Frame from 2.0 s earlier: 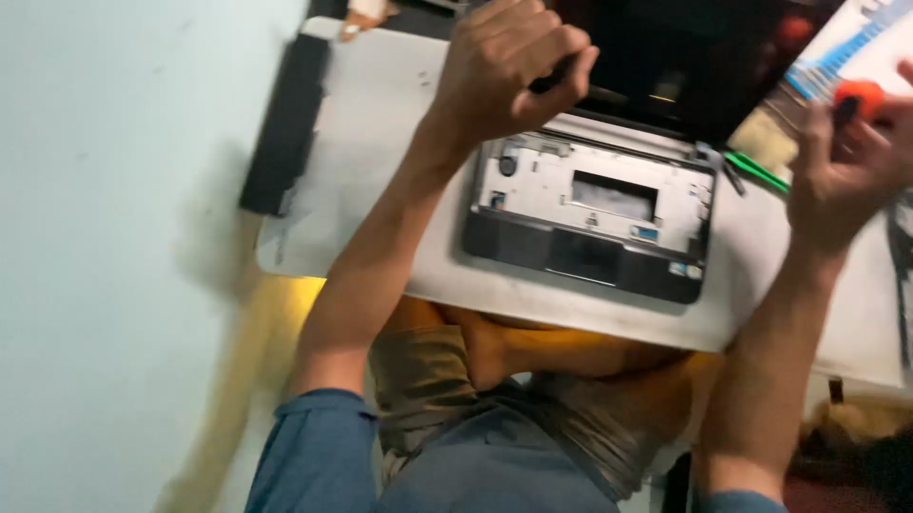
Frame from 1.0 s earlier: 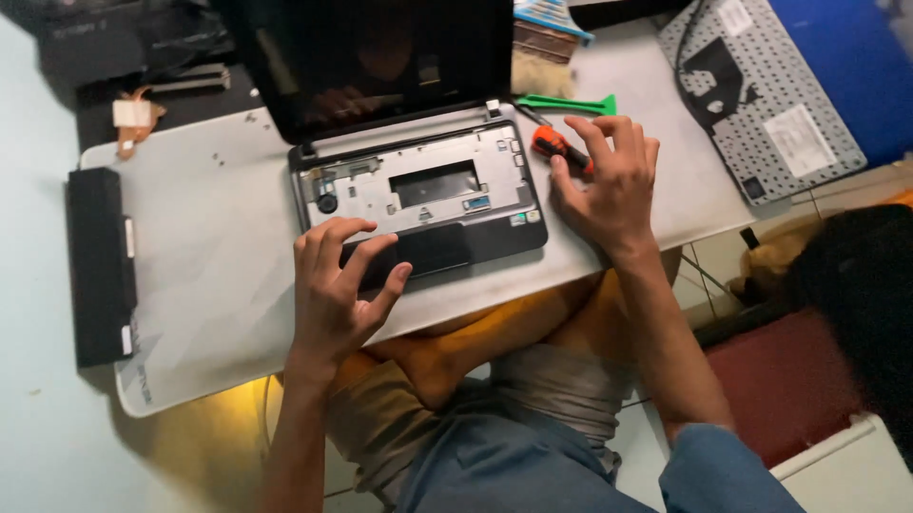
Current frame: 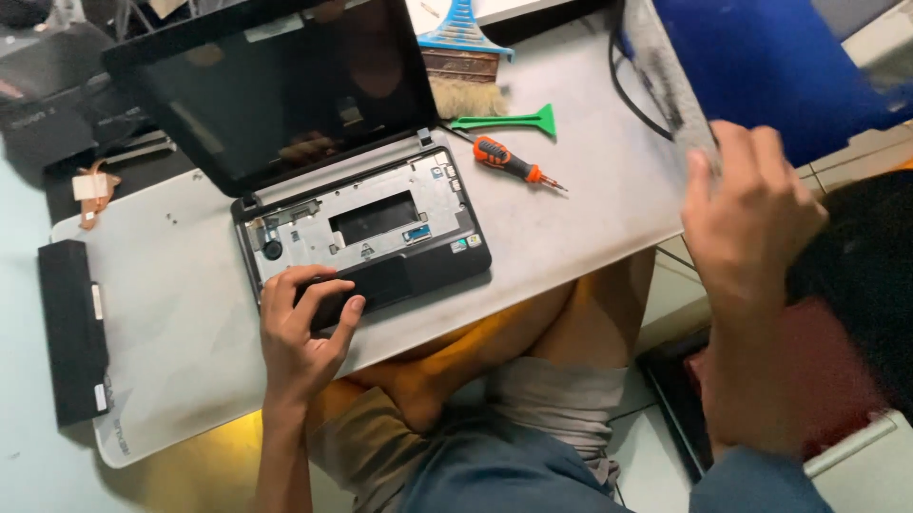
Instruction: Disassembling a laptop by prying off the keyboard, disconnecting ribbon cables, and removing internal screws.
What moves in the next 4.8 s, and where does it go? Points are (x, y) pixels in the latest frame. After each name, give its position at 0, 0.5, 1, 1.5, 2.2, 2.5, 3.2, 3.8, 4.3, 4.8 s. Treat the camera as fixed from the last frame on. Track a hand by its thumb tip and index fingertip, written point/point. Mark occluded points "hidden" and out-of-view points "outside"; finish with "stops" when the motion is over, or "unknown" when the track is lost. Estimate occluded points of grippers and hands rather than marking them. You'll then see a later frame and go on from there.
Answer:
black laptop keyboard: (668, 78) (400, 187) (291, 160) (332, 110) (317, 152) (362, 149) (360, 122) (314, 139) (304, 152) (304, 152)
left hand: (358, 300)/(349, 290) (264, 232)/(262, 172) (207, 191)/(154, 160) (228, 234)/(211, 167) (258, 164)/(225, 117) (332, 184)/(293, 129) unknown
right hand: (711, 150)/(725, 125) (455, 190)/(444, 206) (403, 95)/(371, 27) (389, 119)/(395, 80) (447, 117)/(381, 66) (418, 159)/(383, 52) (412, 123)/(383, 60) (439, 63)/(431, 13) (506, 82)/(503, 75) (467, 108)/(489, 101)

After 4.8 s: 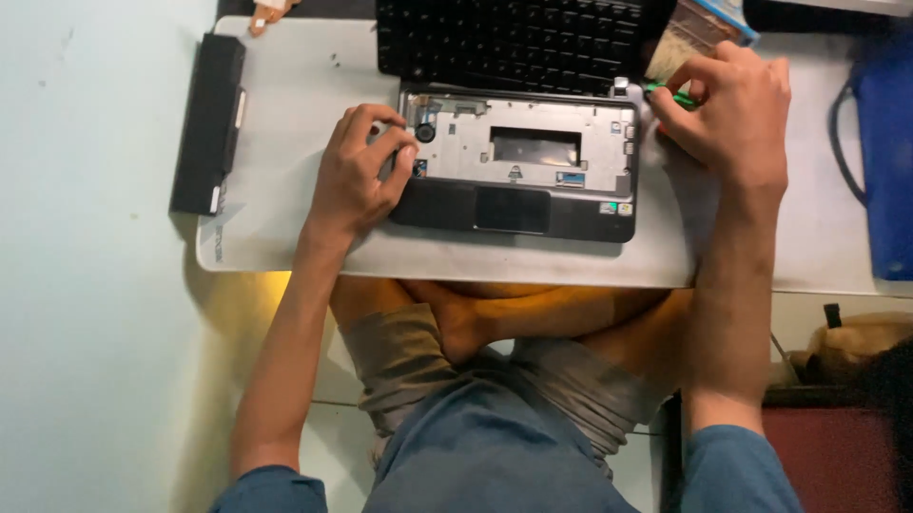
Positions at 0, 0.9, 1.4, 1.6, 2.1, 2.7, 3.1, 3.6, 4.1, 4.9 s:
black curved tweezers: (650, 107) (650, 107) (652, 113) (712, 107) (627, 86) (426, 184) (421, 183) (429, 182) (443, 175) (442, 176)
left hand: (408, 150)/(410, 147) (386, 162)/(398, 160) (388, 169)/(401, 168) (387, 172)/(394, 172) (396, 173)/(397, 174) (380, 162)/(388, 159) (387, 165)/(393, 165) (388, 169)/(394, 166) (398, 188)/(399, 165) (404, 190)/(408, 165)
right hand: (656, 92)/(681, 96) (687, 113)/(705, 111) (665, 114)/(684, 112) (700, 101)/(714, 92) (643, 94)/(646, 103) (438, 184)/(445, 178) (439, 186)/(441, 184) (442, 180)/(446, 182) (452, 176)/(461, 180) (452, 177)/(462, 178)

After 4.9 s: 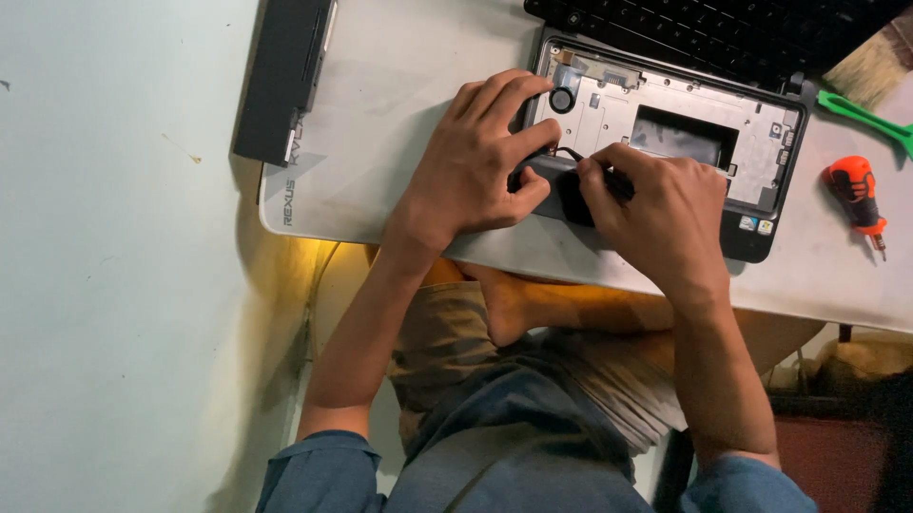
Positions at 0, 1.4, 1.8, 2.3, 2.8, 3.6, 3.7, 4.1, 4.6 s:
black curved tweezers: (596, 168) (593, 169) (610, 162) (581, 174) (568, 178) (569, 170) stops
left hand: (527, 167)/(545, 139) (530, 164)/(546, 142) (545, 162)/(546, 141) (536, 164)/(548, 124) (535, 163)/(544, 127) (536, 158)/(547, 114) (535, 157)/(548, 109) (528, 151)/(548, 111) (528, 155)/(546, 119)
right hand: (592, 164)/(598, 165) (591, 161)/(597, 165) (606, 157)/(612, 164) (583, 165)/(599, 187) (568, 172)/(580, 195) (572, 170)/(579, 194) (573, 171)/(579, 189) stops

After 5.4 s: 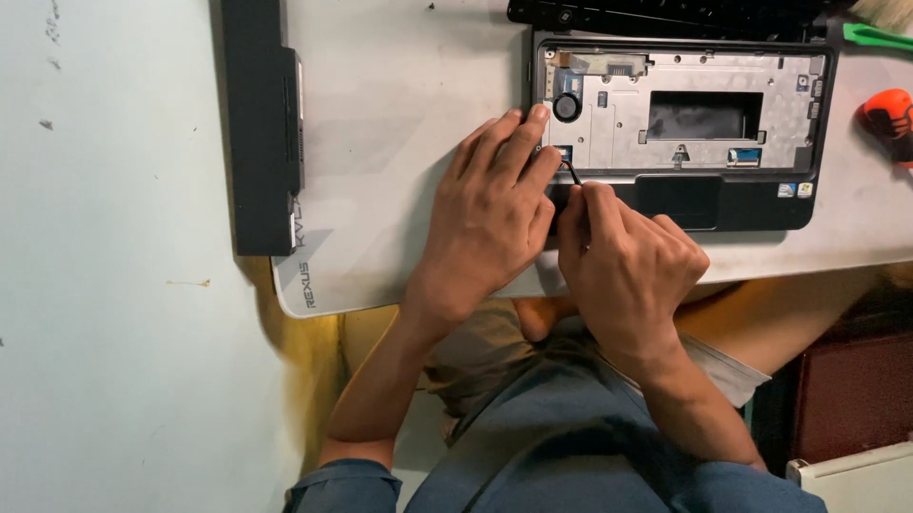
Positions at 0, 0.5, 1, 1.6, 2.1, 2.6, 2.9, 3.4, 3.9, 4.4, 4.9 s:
black curved tweezers: (576, 181) (894, 81) (869, 67) (841, 52) (784, 87) (783, 78) (788, 78) (798, 77) (785, 78) (801, 77) (801, 77)
left hand: (541, 186)/(550, 150) (554, 189)/(582, 154) (582, 195)/(596, 164) (751, 236)/(759, 210) (754, 231)/(770, 176) (750, 224)/(768, 164) (760, 211)/(748, 168) (748, 203)/(737, 152) (771, 221)/(775, 176) (768, 219)/(769, 163) (770, 220)/(776, 170)
right hand: (584, 189)/(587, 201) (883, 86)/(879, 95) unknown

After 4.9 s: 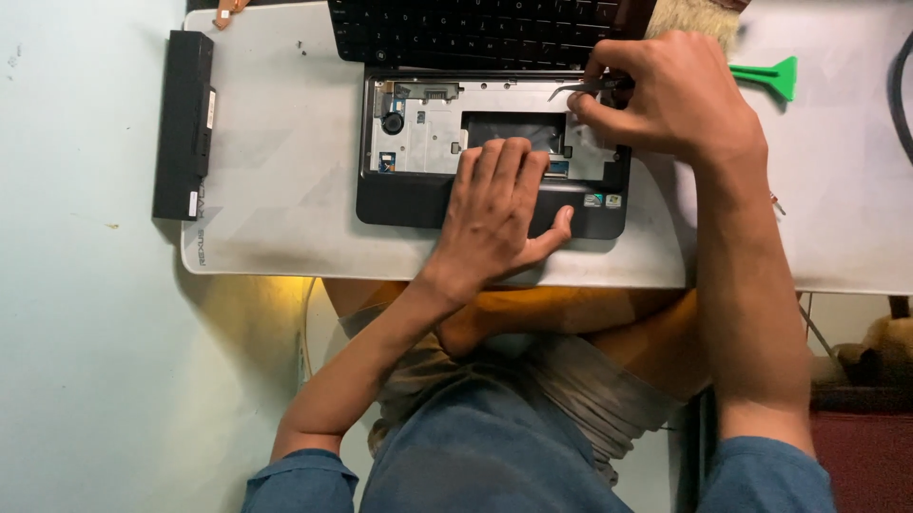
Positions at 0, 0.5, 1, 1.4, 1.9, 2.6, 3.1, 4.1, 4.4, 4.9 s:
black curved tweezers: (592, 87) (585, 84) (581, 146) (570, 168) stops
left hand: (568, 207)/(541, 157) (516, 124)/(529, 110) (521, 170)/(518, 154) (523, 168)/(522, 151) (523, 171)/(519, 153) (525, 171)/(520, 154) (523, 171)/(520, 155) (525, 170)/(519, 155) (527, 172)/(521, 155) (532, 165)/(525, 152)
right hand: (579, 103)/(601, 81) (601, 92)/(602, 97) (592, 148)/(594, 145) (576, 171)/(583, 171) (576, 170)/(584, 172) (578, 171)/(586, 173) stops

